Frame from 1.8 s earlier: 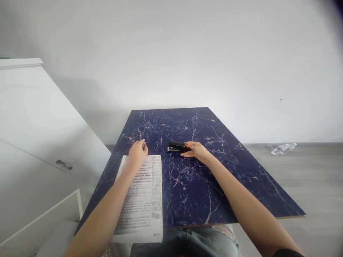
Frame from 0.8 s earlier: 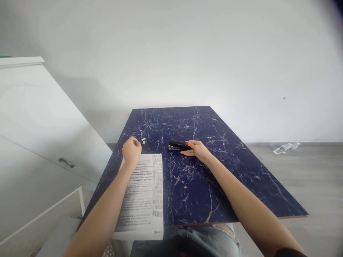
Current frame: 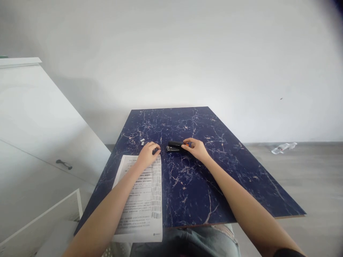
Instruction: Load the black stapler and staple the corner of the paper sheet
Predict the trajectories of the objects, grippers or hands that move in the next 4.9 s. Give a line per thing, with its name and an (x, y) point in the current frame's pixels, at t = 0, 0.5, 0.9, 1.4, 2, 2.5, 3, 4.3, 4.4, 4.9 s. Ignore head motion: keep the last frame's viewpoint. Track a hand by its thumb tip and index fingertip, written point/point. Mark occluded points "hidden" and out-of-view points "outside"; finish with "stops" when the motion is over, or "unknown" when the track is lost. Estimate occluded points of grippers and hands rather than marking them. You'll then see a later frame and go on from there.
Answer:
strip of staples: (143, 143) (143, 143) (143, 143) (143, 143) hidden hidden (143, 144) (165, 146) stops
left hand: (160, 150)/(161, 150) (165, 154)/(170, 148) (164, 152)/(169, 148) (162, 150)/(165, 148) (160, 149)/(160, 150) (147, 146)/(146, 144) (143, 145)/(142, 143) (163, 146)/(166, 146) stops

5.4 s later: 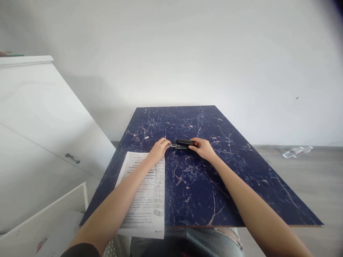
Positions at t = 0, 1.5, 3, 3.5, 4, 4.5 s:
black stapler with orange button: (186, 144) (186, 145) (186, 144) (185, 144) (187, 145) (202, 148)
left hand: (169, 145)/(172, 146) (169, 147)/(170, 147) (175, 152)/(174, 146) (164, 153)/(164, 149) (160, 157)/(159, 155) (158, 156)/(159, 155)
right hand: (190, 146)/(190, 143) (190, 146)/(190, 143) (192, 150)/(191, 140) (192, 149)/(190, 141) (194, 149)/(191, 143) (209, 152)/(205, 147)

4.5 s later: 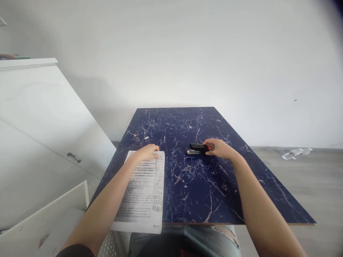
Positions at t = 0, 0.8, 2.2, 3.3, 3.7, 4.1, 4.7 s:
black stapler with orange button: (200, 148) (234, 165) (234, 165) (234, 165) (234, 165) (229, 164) (208, 164)
printed paper sheets: (140, 189) (148, 184) (177, 168) (172, 155) (174, 150) (174, 149) (174, 144)
left hand: (158, 156)/(158, 154) (164, 151)/(164, 151) (163, 148)/(163, 143) (157, 138)/(157, 138) (164, 146)/(165, 139) (163, 146)/(165, 139) (164, 144)/(165, 136)
right hand: (207, 152)/(203, 147) (239, 161)/(239, 153) (193, 150)/(193, 151) (188, 151)/(189, 150) (188, 148)/(189, 150) (222, 166)/(222, 155) (204, 166)/(200, 161)

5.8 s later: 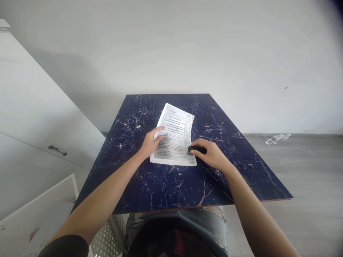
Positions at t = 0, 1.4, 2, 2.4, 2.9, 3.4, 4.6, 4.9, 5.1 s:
black stapler with orange button: (199, 151) (203, 150) (200, 151) (201, 151) (206, 149) (206, 147) (244, 163) (245, 164) (246, 164)
printed paper sheets: (174, 136) (174, 137) (174, 137) (173, 137) (171, 141) (170, 157) (161, 166) (170, 168) (169, 167)
left hand: (164, 135)/(166, 128) (164, 136)/(167, 128) (163, 136)/(166, 129) (163, 136)/(165, 128) (160, 139)/(162, 129) (158, 158)/(160, 142) (160, 175)/(170, 153) (170, 175)/(179, 155) (169, 175)/(178, 156)
right hand: (192, 149)/(191, 148) (185, 140)/(184, 140) (197, 130)/(197, 137) (198, 156)/(196, 151) (203, 151)/(203, 148) (205, 150)/(206, 147) (241, 166)/(243, 162) (242, 167)/(245, 159) (248, 161)/(249, 161)

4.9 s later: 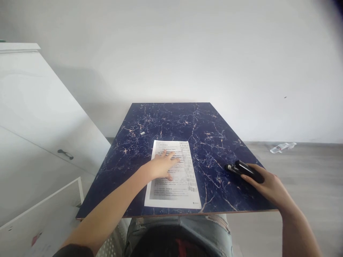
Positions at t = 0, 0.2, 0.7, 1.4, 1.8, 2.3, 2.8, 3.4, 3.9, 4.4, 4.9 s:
black stapler with orange button: (245, 171) (246, 171) (246, 172) (190, 144) (185, 142) (187, 143) (190, 142) (181, 147) (179, 149) (192, 145) (184, 149)
printed paper sheets: (172, 173) (171, 172) (137, 180) stops
left hand: (171, 180)/(181, 161) (171, 181)/(180, 161) (135, 187)/(148, 164) (174, 139)/(178, 139) (176, 145)/(177, 139) (170, 140)/(175, 140) (165, 139)/(171, 139) (167, 139)/(171, 141) (172, 141)/(175, 141) (165, 137)/(165, 137) (165, 136)/(167, 136)
right hand: (243, 174)/(246, 167) (247, 168)/(248, 168) (245, 174)/(250, 166) (192, 147)/(192, 145) (195, 136)/(191, 138) (196, 138)/(194, 140) (201, 135)/(198, 138) (187, 159)/(185, 151) (186, 161)/(183, 155) (202, 137)/(199, 142) (189, 146)/(191, 146)

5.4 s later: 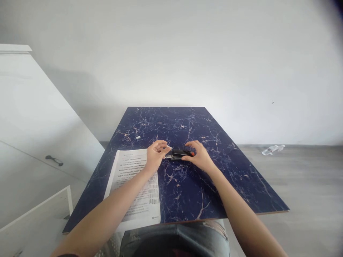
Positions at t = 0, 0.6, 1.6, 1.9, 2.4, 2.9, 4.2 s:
strip of staples: (169, 147) (175, 151) (201, 137) stops
left hand: (171, 147)/(167, 143) (175, 153)/(172, 151) (164, 143)/(166, 151) (163, 143)/(163, 151) (167, 158)/(166, 157) (173, 158)/(173, 157) (167, 154)/(168, 155)
right hand: (182, 158)/(185, 149) (177, 153)/(174, 154) (201, 133)/(203, 134) (197, 137)/(196, 140) (191, 160)/(189, 154) (191, 161)/(189, 155) (180, 159)/(179, 150)

